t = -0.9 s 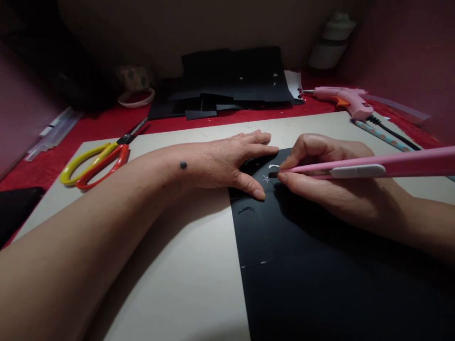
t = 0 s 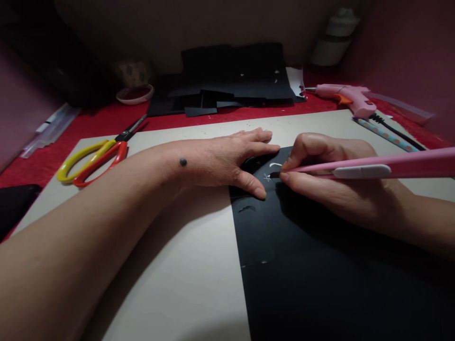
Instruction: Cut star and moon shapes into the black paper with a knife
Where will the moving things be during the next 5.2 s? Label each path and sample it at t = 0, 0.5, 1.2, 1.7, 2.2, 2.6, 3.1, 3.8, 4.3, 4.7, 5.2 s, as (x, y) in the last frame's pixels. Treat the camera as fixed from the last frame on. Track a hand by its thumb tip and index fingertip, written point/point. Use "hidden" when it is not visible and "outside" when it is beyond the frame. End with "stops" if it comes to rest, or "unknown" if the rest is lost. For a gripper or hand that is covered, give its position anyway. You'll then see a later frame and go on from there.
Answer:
pink utility knife: (365, 169) (366, 167) (364, 166) (372, 162) (454, 91) outside outside (381, 176) (372, 197) (370, 200) (371, 206)
creased black paper sheet with star and moon cuts: (343, 260) (343, 260) (343, 260) (343, 260) (372, 238) (372, 216) (340, 189) (313, 139) (300, 150) stops
left hand: (266, 196)/(281, 152) (265, 197)/(279, 152) (265, 195)/(281, 150) (265, 195)/(278, 149) (273, 191)/(272, 143) (276, 175)/(250, 157) (260, 201)/(235, 177) (256, 219)/(252, 162) (250, 210)/(265, 144) (257, 201)/(268, 144) (255, 198)/(265, 142)
right hand: (287, 173)/(294, 179) (290, 175)/(294, 181) (283, 174)/(294, 181) (287, 171)/(296, 175) (310, 144)/(323, 145) (326, 156)/(352, 162) (307, 143)/(335, 142) (277, 190)/(286, 194) (278, 200)/(287, 209) stops

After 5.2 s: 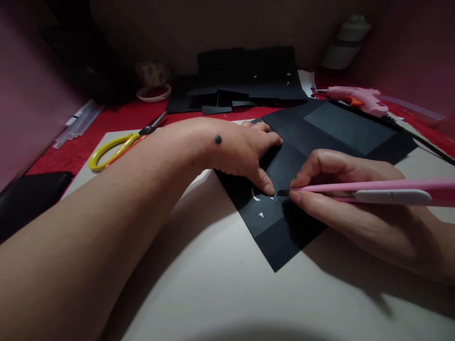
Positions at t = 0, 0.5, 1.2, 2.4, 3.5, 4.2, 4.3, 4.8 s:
creased black paper sheet with star and moon cuts: (315, 146) (315, 146) (315, 146) (315, 146) (298, 150) stops
left hand: (269, 192)/(277, 139) (271, 193)/(282, 140) (270, 191)/(281, 141) (272, 191)/(280, 141) (272, 187)/(255, 161) (271, 187)/(256, 158) stops
right hand: (298, 191)/(305, 200) (295, 189)/(299, 197) (296, 188)/(301, 199) (293, 189)/(299, 199) (297, 194)/(298, 202) (295, 195)/(293, 201) stops

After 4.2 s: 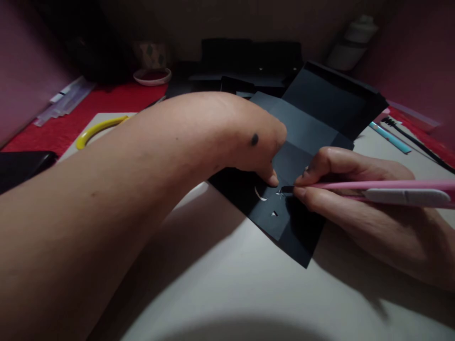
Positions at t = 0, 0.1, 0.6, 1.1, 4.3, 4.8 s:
pink utility knife: (398, 193) (402, 191) (402, 191) (403, 182) hidden outside
creased black paper sheet with star and moon cuts: (302, 145) (303, 145) (303, 145) (295, 149) (335, 190) (335, 190)
clear plastic ruler: hidden hidden hidden hidden (105, 262) (185, 142)
left hand: (272, 181)/(257, 152) (273, 182)/(256, 151) (275, 184)/(254, 151) (267, 184)/(261, 147) outside/(201, 269) (206, 191)/(210, 166)
right hand: (298, 189)/(297, 194) (301, 190)/(300, 195) (303, 188)/(299, 193) (299, 179)/(309, 182) unknown

